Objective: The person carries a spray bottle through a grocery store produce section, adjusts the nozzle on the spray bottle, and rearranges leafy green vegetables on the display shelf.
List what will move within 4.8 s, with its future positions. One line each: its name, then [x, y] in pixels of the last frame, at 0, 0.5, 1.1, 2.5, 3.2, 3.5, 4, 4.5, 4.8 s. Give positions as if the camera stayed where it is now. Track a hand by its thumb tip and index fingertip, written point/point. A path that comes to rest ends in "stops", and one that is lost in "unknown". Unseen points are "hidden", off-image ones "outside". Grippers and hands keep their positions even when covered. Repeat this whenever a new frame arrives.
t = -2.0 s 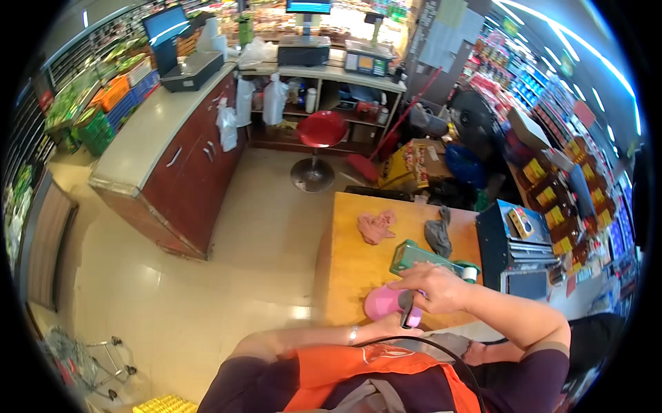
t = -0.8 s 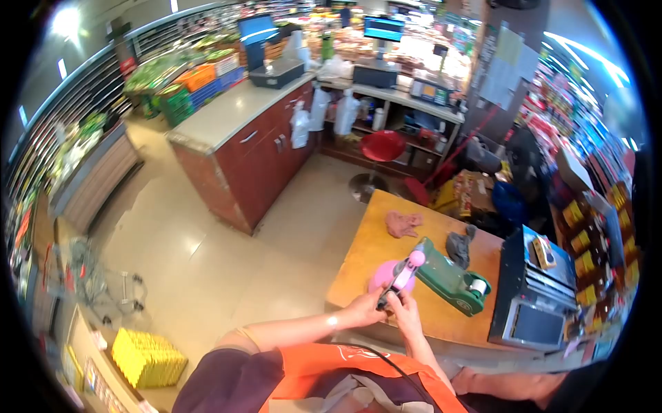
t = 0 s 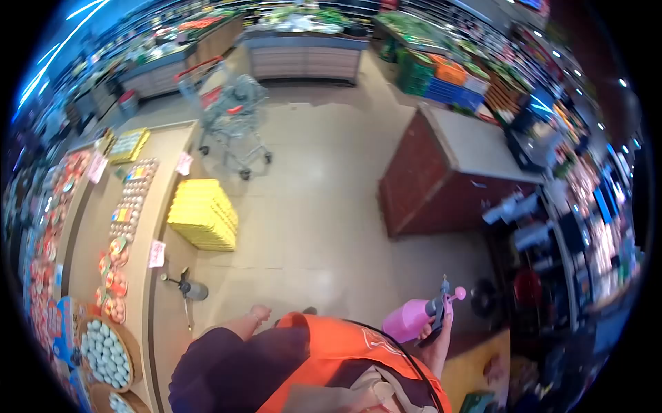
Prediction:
pink pump spray bottle: [418, 318] [368, 203] [365, 104] [415, 57] [442, 54] [448, 53] [457, 54] stops
left hand: [271, 308]/[271, 313] [291, 206]/[294, 211] [280, 203]/[280, 208] [358, 91]/[356, 93] [403, 74]/[402, 75] [406, 78]/[405, 78] [434, 56]/[433, 58] [436, 73]/[436, 74] [440, 72]/[440, 74]
right hand: [452, 315]/[432, 321] [389, 187]/[378, 200] [370, 99]/[367, 107] [422, 55]/[418, 58] [446, 53]/[443, 56] [453, 51]/[450, 54] [461, 53]/[459, 54] stops

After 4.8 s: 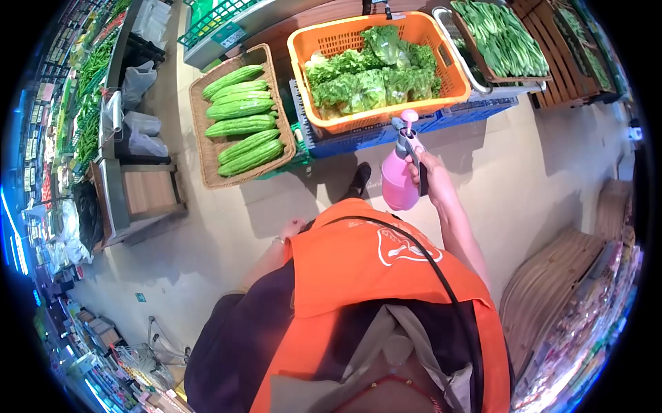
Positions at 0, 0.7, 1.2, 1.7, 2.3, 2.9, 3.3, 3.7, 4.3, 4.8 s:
pink pump spray bottle: [402, 168] [406, 99] [461, 97] [417, 110] [421, 106] [461, 114] [433, 111] [439, 111] [500, 134] [510, 136]
left hand: [304, 219]/[305, 221] [317, 168]/[318, 173] [314, 173]/[316, 178] [314, 159]/[316, 163] [312, 166]/[314, 170] [311, 164]/[313, 168] [312, 164]/[314, 169] [393, 95]/[395, 99] [489, 102]/[492, 106] [499, 105]/[502, 107]
right hand: [419, 149]/[409, 160] [411, 81]/[408, 96] [473, 72]/[466, 82] [420, 95]/[418, 107] [424, 85]/[420, 97] [462, 87]/[458, 100] [435, 88]/[434, 103] [458, 105]/[448, 115] [515, 134]/[505, 140] [527, 139]/[516, 144]

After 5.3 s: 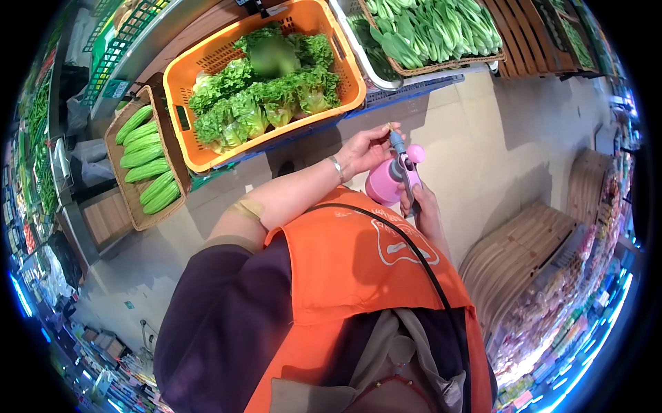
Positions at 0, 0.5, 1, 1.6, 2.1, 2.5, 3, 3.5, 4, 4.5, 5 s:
pink pump spray bottle: [393, 176] [393, 174] [394, 167] [396, 163] [402, 166] [408, 168] [429, 175] [477, 169] [500, 121] [506, 97] [544, 111]
left hand: [386, 127]/[397, 126] [385, 124]/[400, 125] [390, 113]/[402, 114] [388, 110]/[396, 110] [397, 113]/[407, 116] [408, 117]/[412, 118] [437, 128]/[442, 129] [408, 122]/[412, 123] [352, 103]/[357, 106] [354, 89]/[358, 93] [389, 107]/[391, 108]
right hand: [419, 185]/[401, 188] [418, 181]/[401, 184] [421, 172]/[403, 175] [421, 169]/[403, 173] [427, 173]/[411, 174] [433, 177]/[416, 179] [456, 188]/[437, 186] [497, 177]/[482, 174] [524, 127]/[506, 134] [533, 93]/[518, 100] [562, 103]/[551, 106]

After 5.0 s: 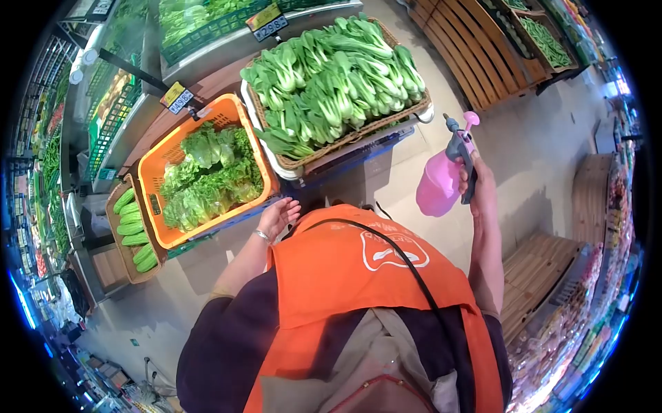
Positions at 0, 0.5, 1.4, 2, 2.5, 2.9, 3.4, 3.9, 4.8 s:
pink pump spray bottle: [445, 173] [460, 180] [390, 185] [365, 157] [404, 121] [443, 103] [466, 118] [465, 122] [370, 143]
left hand: [284, 200]/[291, 199] [309, 221]/[313, 218] [288, 228]/[294, 225] [271, 214]/[278, 211] [265, 223]/[270, 219] [286, 204]/[291, 201] [329, 206]/[331, 205] [329, 211]/[329, 209] [286, 247]/[289, 242]
right hand: [476, 151]/[460, 161] [476, 164]/[465, 175] [404, 160]/[397, 177] [384, 127]/[375, 146] [429, 85]/[414, 101] [463, 73]/[452, 88] [474, 97]/[468, 113] [470, 100]/[465, 114] [368, 109]/[371, 130]

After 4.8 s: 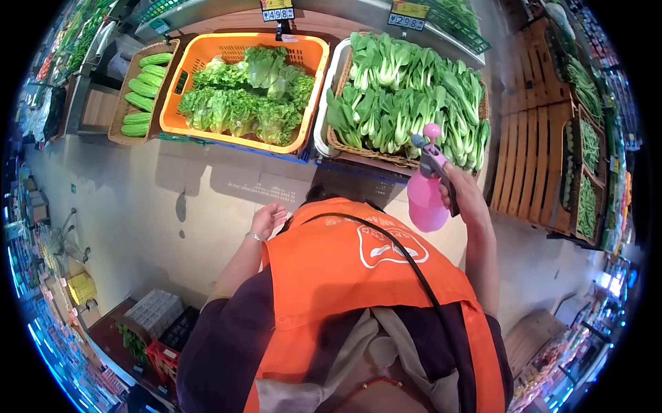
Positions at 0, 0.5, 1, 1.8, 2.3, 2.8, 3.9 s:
pink pump spray bottle: [428, 188] [473, 176] [474, 212] [395, 188] [406, 201] [444, 179] [310, 155]
left hand: [274, 206]/[279, 204] [266, 170]/[271, 169] [273, 179]/[278, 180] [255, 191]/[261, 189] [251, 188]/[257, 186] [256, 172]/[261, 172] [236, 213]/[242, 211]
right hand: [450, 163]/[436, 178] [514, 158]/[494, 163] [509, 191]/[494, 199] [418, 159]/[407, 178] [434, 175]/[419, 188] [488, 164]/[468, 169] [308, 115]/[309, 137]

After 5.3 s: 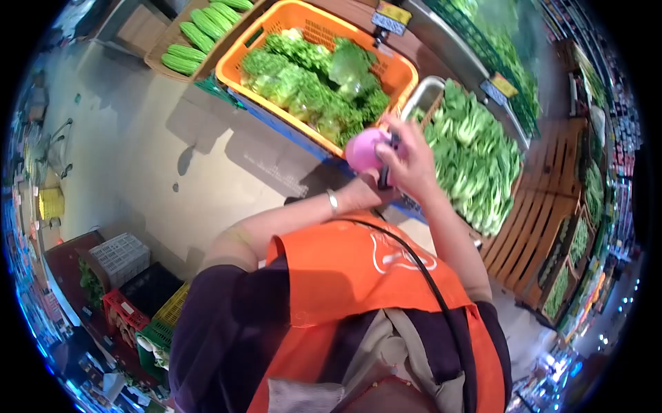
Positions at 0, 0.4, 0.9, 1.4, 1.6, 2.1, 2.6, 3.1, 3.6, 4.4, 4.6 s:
pink pump spray bottle: [372, 151] [364, 157] [375, 162] [376, 160] [375, 160] [381, 163] [377, 161] [379, 168] [373, 165] [411, 197] [448, 259]
left hand: [398, 194]/[396, 188] [394, 190]/[391, 190] [395, 198]/[395, 192] [399, 197]/[399, 190] [400, 196]/[395, 193] [405, 201]/[402, 196] [404, 207]/[402, 202] [400, 200]/[396, 193] [400, 198]/[396, 191] [408, 241]/[407, 228] [422, 256]/[422, 245]
right hand: [388, 146]/[394, 120] [431, 165]/[394, 149] [428, 179]/[402, 159] [413, 169]/[393, 151] [460, 178]/[442, 154] [423, 172]/[403, 154] [413, 183]/[397, 173] [466, 196]/[435, 173] [395, 188]/[388, 169] [409, 218]/[411, 201] [448, 268]/[451, 245]

